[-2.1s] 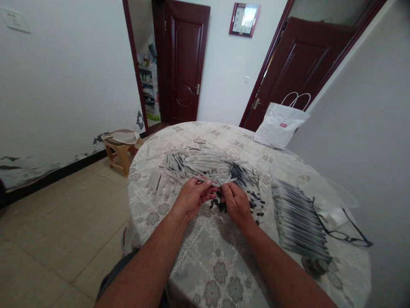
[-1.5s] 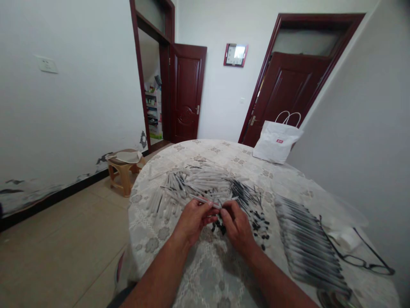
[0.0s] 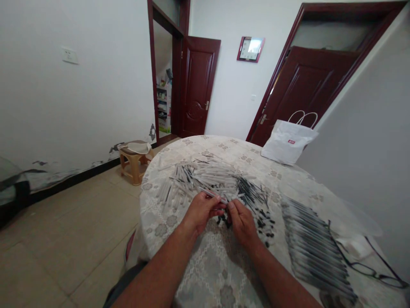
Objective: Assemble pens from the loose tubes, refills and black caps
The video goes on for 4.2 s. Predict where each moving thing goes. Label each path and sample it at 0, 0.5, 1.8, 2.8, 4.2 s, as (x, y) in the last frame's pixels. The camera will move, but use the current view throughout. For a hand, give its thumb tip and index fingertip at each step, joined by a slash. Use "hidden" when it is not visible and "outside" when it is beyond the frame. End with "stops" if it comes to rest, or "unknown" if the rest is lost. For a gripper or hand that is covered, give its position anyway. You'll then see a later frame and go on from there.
clear pen tube: (217, 198) (221, 197) (248, 193) (244, 191) (249, 193)
left hand: (222, 197)/(218, 198) (217, 190)/(216, 193) (218, 206)/(220, 204) (239, 236)/(241, 222) (231, 233)/(234, 233)
right hand: (230, 205)/(229, 215) (235, 202)/(233, 215) (256, 207)/(253, 204) (248, 205)/(245, 204) (252, 207)/(251, 208)

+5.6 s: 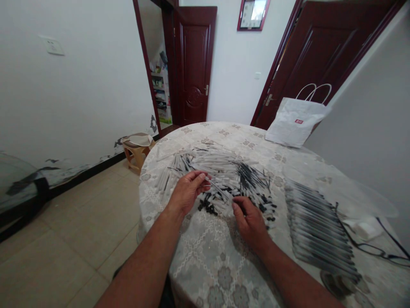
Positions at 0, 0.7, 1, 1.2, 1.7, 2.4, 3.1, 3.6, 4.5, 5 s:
clear pen tube: (221, 190) (221, 190) (221, 191) (221, 192) (222, 188) (236, 197) (304, 186) (294, 185) hidden hidden
left hand: (206, 174)/(208, 175) (206, 173)/(206, 174) (208, 175)/(208, 176) (210, 176)/(210, 177) (213, 176)/(213, 177) (231, 193)/(230, 191) (205, 172)/(203, 173) (199, 171)/(199, 172) (174, 168)/(176, 167) (153, 177)/(152, 173)
right hand: (234, 205)/(232, 202) (235, 206)/(232, 202) (235, 206)/(232, 202) (234, 207)/(232, 201) (234, 203)/(230, 198) (240, 208)/(239, 206) (316, 195)/(311, 193) (304, 192)/(298, 189) (246, 196)/(249, 195) (247, 197)/(249, 196)

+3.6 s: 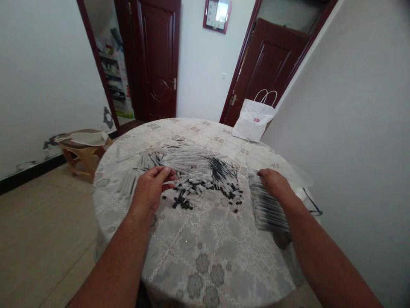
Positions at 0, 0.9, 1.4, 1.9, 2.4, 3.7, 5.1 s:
clear pen tube: hidden hidden hidden hidden hidden (116, 187) (186, 182)
thin black ink refill: hidden hidden hidden hidden hidden (214, 177) (205, 181)
left hand: (172, 169)/(172, 171) (143, 169)/(144, 168) (114, 182)/(112, 178) (132, 187)/(132, 181) (144, 189)/(146, 184) (120, 190)/(121, 188) (186, 178)/(181, 179)
right hand: (262, 178)/(257, 176) (218, 188)/(221, 186) (219, 189)/(221, 188) (221, 186)/(222, 186) (218, 187)/(219, 187) (217, 186)/(215, 180) (216, 183)/(213, 181)

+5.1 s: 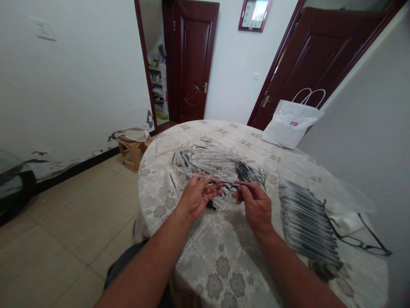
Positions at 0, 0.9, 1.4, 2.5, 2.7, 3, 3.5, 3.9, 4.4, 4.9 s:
clear pen tube: (212, 181) (200, 175) (198, 175) (215, 183) stops
left hand: (212, 177)/(208, 178) (198, 171)/(197, 173) (199, 172)/(197, 174) (218, 180)/(214, 178) (219, 181)/(214, 178) (220, 182)/(215, 180) (221, 183)/(217, 182) stops
right hand: (242, 187)/(239, 185) (229, 201)/(226, 200) (216, 208)/(217, 209) (228, 189)/(228, 186) (228, 188)/(228, 186) (230, 189)/(229, 186) (233, 187)/(228, 194) (233, 189)/(229, 198) stops

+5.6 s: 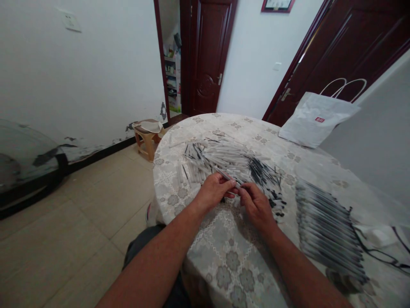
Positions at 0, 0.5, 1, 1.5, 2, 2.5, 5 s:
clear pen tube: (231, 181) (255, 166) (256, 166) (229, 176) (229, 176) (227, 178) hidden
left hand: (238, 181)/(234, 183) (239, 204)/(239, 199) (239, 196)/(238, 195) (214, 164)/(216, 162) (217, 164)/(218, 162) (218, 163)/(218, 162) (197, 176)/(194, 167)
right hand: (242, 190)/(239, 193) (262, 179)/(259, 181) (263, 180)/(260, 180) (245, 190)/(243, 188) (243, 191)/(241, 189) (240, 191)/(238, 192) (210, 191)/(210, 189)

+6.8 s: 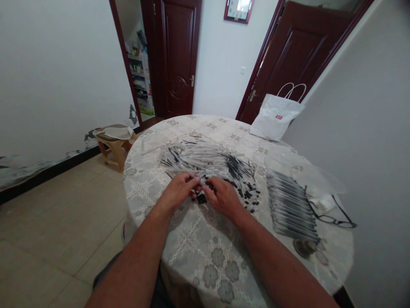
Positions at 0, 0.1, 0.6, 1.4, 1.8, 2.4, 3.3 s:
clear pen tube: (197, 178) (196, 176) (193, 174) (186, 166) (192, 170) (187, 167) (185, 169)
thin black ink refill: hidden hidden (241, 175) (226, 171) (212, 174) hidden hidden
left hand: (202, 178)/(201, 180) (201, 174)/(200, 177) (201, 170)/(199, 172) (190, 165)/(189, 168) (196, 167)/(195, 169) stops
right hand: (208, 185)/(208, 184) (222, 179)/(223, 178) (245, 183)/(246, 185) (233, 170)/(233, 171) (223, 176)/(222, 174) (211, 188)/(211, 189) (212, 185)/(211, 185)

